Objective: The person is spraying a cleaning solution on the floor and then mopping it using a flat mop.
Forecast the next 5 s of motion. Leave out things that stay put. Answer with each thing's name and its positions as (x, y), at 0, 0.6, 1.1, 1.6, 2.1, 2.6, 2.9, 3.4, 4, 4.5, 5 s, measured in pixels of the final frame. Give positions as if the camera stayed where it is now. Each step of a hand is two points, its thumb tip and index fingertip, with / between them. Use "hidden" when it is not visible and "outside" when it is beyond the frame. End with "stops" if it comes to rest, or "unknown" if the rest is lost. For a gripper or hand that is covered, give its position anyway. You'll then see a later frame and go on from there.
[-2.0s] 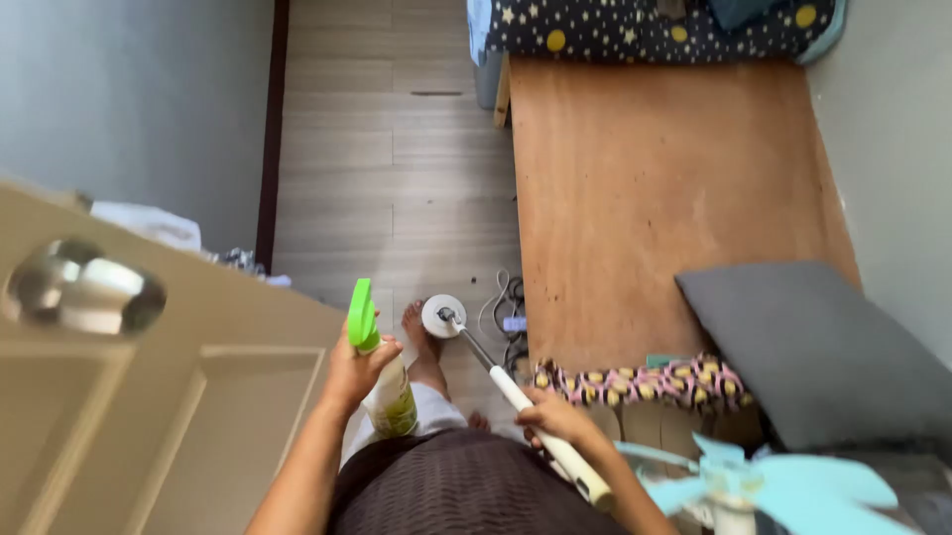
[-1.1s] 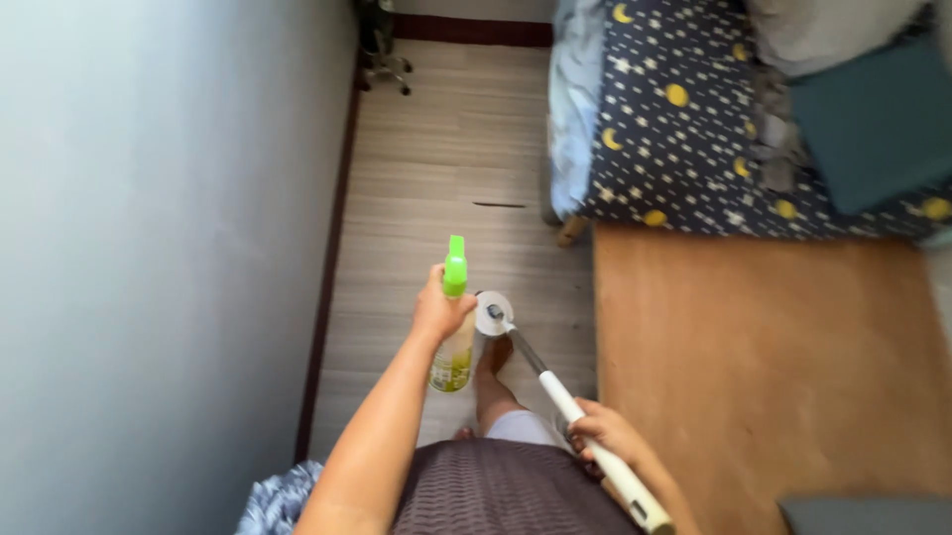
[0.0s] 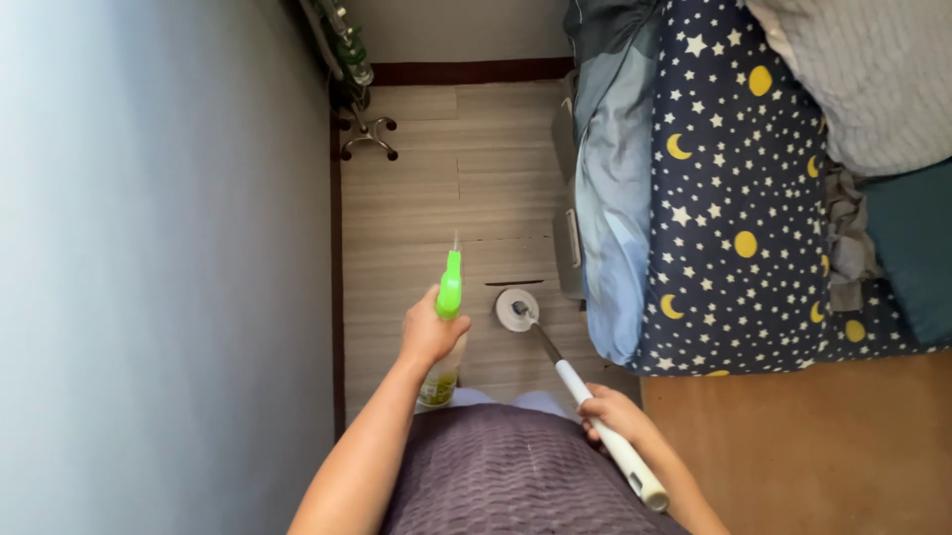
spray bottle with green trigger: (445, 336) (420, 246) (452, 164) (449, 141) (417, 140) (397, 145) (382, 144) (376, 146) (383, 139) (411, 131) (394, 122)
round-head mop with white handle: (568, 379) (542, 288) (556, 216) (550, 198) (531, 195) (526, 195) (523, 193) (521, 190) (519, 197) (517, 206) (504, 209)
left hand: (466, 318)/(449, 296) (442, 235)/(431, 206) (475, 155)/(463, 132) (468, 133)/(461, 118) (433, 132)/(429, 121) (414, 131)/(404, 122) (400, 128)/(390, 119) (393, 129)/(380, 118) (403, 129)/(392, 96) (423, 132)/(424, 114) (404, 125)/(407, 112)
right hand: (581, 409)/(575, 386) (553, 309)/(549, 295) (564, 232)/(557, 234) (549, 205)/(547, 215) (527, 210)/(531, 211) (523, 210)/(525, 213) (519, 206)/(521, 211) (513, 203)/(515, 209) (510, 211)/(516, 213) (511, 218)/(522, 218) (494, 223)/(512, 224)

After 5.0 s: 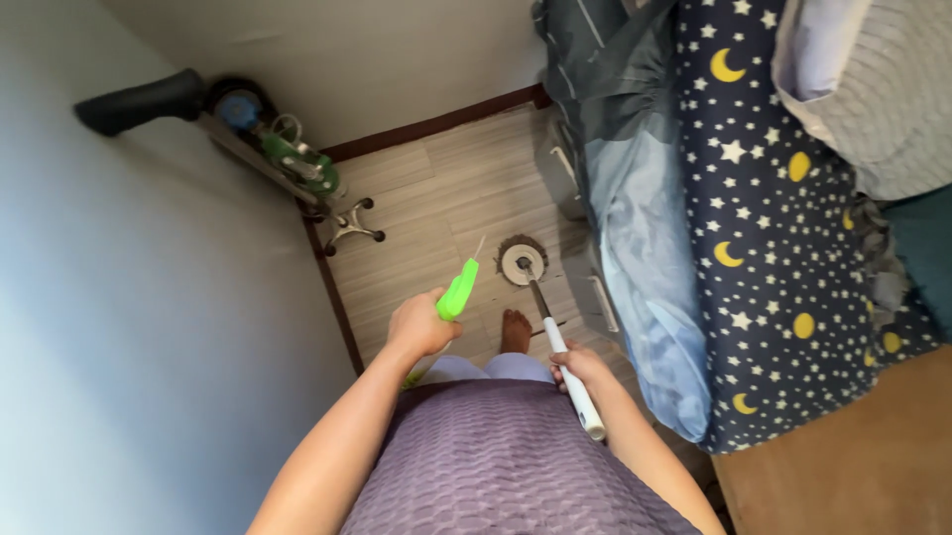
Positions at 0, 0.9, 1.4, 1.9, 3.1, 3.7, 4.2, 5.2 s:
spray bottle with green trigger: (443, 324) (312, 249) (297, 188) (289, 168) (298, 187) (321, 176) (336, 197) (334, 160)
round-head mop with white handle: (552, 330) (432, 203) (486, 169) (551, 144) (495, 171) (418, 180) (471, 191) (533, 151)
four-footed cane with black handle: (260, 163) (260, 163) (260, 163) (243, 169) (299, 203) (320, 194) (324, 212) (324, 184)
left hand: (459, 331)/(449, 301) (326, 235)/(291, 209) (311, 170)/(265, 147) (302, 149)/(247, 126) (320, 185)/(301, 168) (342, 183)/(318, 151) (352, 205)/(328, 172) (356, 169)/(318, 127)
right hand: (551, 356)/(561, 338) (447, 234)/(440, 209) (507, 192)/(503, 176) (553, 165)/(553, 152) (504, 196)/(510, 176) (451, 200)/(431, 184) (503, 220)/(486, 195) (543, 179)/(537, 156)

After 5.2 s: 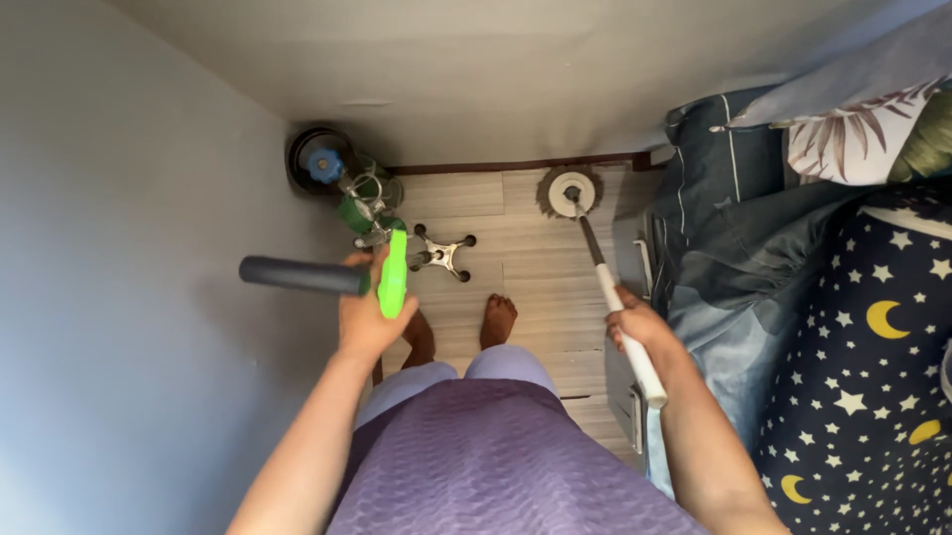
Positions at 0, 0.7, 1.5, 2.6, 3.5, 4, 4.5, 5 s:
spray bottle with green trigger: (391, 287) (417, 369) (436, 379) (448, 357) (441, 234) (437, 193) (415, 195) (431, 266)
round-head mop with white handle: (605, 281) (457, 297) (486, 301) (476, 298) (578, 334) (606, 312) (593, 237) (551, 336)
four-footed cane with black handle: (378, 270) (404, 345) (422, 353) (433, 331) (427, 216) (416, 180) (383, 173) (409, 167)
left hand: (411, 300)/(384, 247) (432, 379)/(410, 329) (436, 384)/(429, 344) (454, 372)/(450, 324) (455, 249)/(428, 193) (454, 202)/(419, 145) (434, 207)/(414, 146) (446, 276)/(436, 231)
right hand: (606, 322)/(609, 283) (486, 325)/(461, 294) (521, 334)/(495, 298) (507, 331)/(485, 296) (587, 388)/(591, 343) (602, 360)/(612, 328) (576, 249)/(582, 246) (560, 393)/(569, 359)

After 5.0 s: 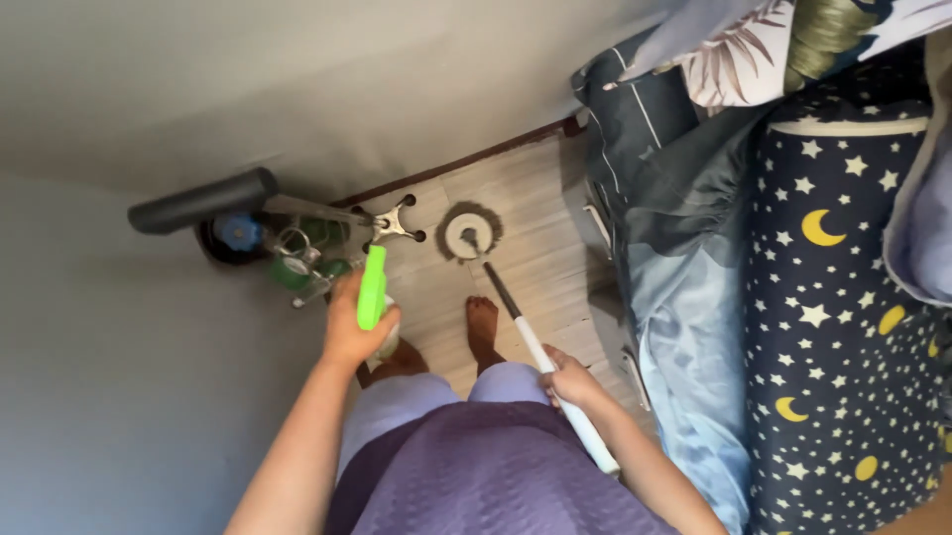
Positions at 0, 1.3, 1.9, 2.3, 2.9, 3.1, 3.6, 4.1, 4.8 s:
spray bottle with green trigger: (376, 305) (387, 426) (388, 459) (403, 452) (433, 483) (439, 506) (453, 515) (502, 524) outside
round-head mop with white handle: (525, 330) (460, 332) (500, 333) (444, 356) (603, 350) (597, 359) (591, 353) (613, 352) (526, 406)
left hand: (394, 310)/(370, 269) (381, 393)/(377, 378) (378, 418)/(367, 401) (404, 419)/(387, 399) (441, 451)/(432, 437) (451, 478)/(439, 443) (468, 498)/(453, 459) (513, 501)/(494, 471) outside
right hand: (549, 384)/(549, 346) (503, 352)/(480, 332) (555, 357)/(518, 329) (483, 378)/(459, 351) (621, 395)/(618, 357) (608, 400)/(605, 366) (599, 380)/(598, 354) (628, 381)/(621, 356) (560, 432)/(533, 393)

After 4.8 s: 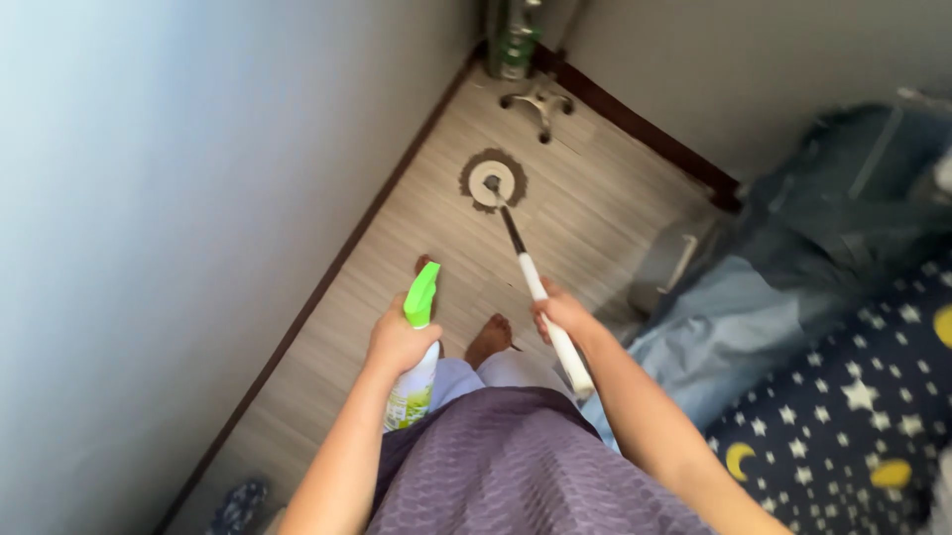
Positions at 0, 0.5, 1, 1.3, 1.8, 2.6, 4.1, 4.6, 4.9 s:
spray bottle with green trigger: (415, 352) (426, 345) (412, 347) (442, 347) (461, 341) (455, 340) (398, 252) (396, 256) (390, 254)
round-head mop with white handle: (528, 270) (550, 270) (548, 280) (497, 245) (611, 368) (543, 296) (562, 363) (453, 293) (477, 318)
left hand: (435, 327)/(416, 296) (447, 323)/(427, 291) (428, 320)/(411, 298) (463, 327)/(440, 301) (488, 325)/(473, 301) (483, 339)/(474, 313) (426, 249)/(434, 234) (425, 257)/(432, 239) (420, 251)/(426, 234)
right hand: (534, 310)/(538, 273) (573, 315)/(564, 280) (576, 329)/(566, 287) (508, 283)/(506, 244) (615, 419)/(622, 383) (544, 335)/(554, 308) (538, 382)/(551, 372) (436, 339)/(454, 309) (461, 368)/(483, 338)

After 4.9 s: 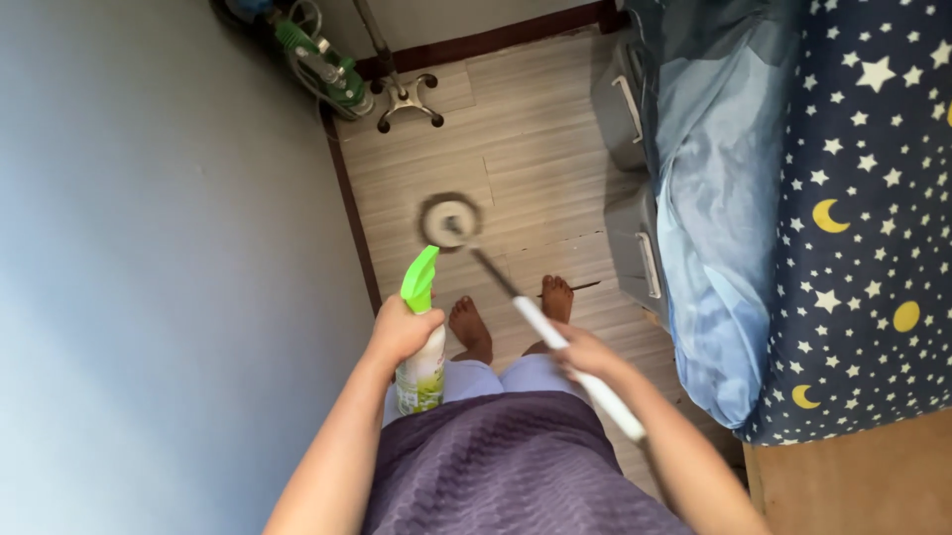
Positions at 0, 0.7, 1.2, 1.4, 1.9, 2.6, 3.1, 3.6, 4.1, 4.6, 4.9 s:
spray bottle with green trigger: (419, 336) (399, 373) (430, 359) (435, 366) (461, 402) (519, 403) (530, 430) (521, 397) (527, 408) (534, 378) (522, 374)
round-head mop with white handle: (527, 309) (466, 307) (599, 312) (586, 306) (443, 211) (500, 318) (474, 210) (624, 252) (542, 279) (606, 277) (639, 280)
left hand: (438, 313)/(429, 294) (407, 348)/(397, 331) (444, 332)/(432, 320) (449, 340)/(438, 331) (461, 373)/(439, 358) (512, 379)/(494, 376) (520, 406)/(498, 398) (520, 372)/(497, 365) (527, 382)/(501, 372) (537, 354)/(515, 344) (526, 347)/(504, 337)
right hand: (553, 357)/(546, 318) (505, 345)/(482, 306) (647, 367)/(622, 320) (629, 359)/(606, 311) (467, 239)/(454, 205) (549, 317)/(515, 302) (510, 225)/(488, 197) (697, 267)/(656, 241) (597, 289)/(559, 270) (677, 291)/(628, 266) (718, 309)/(669, 277)

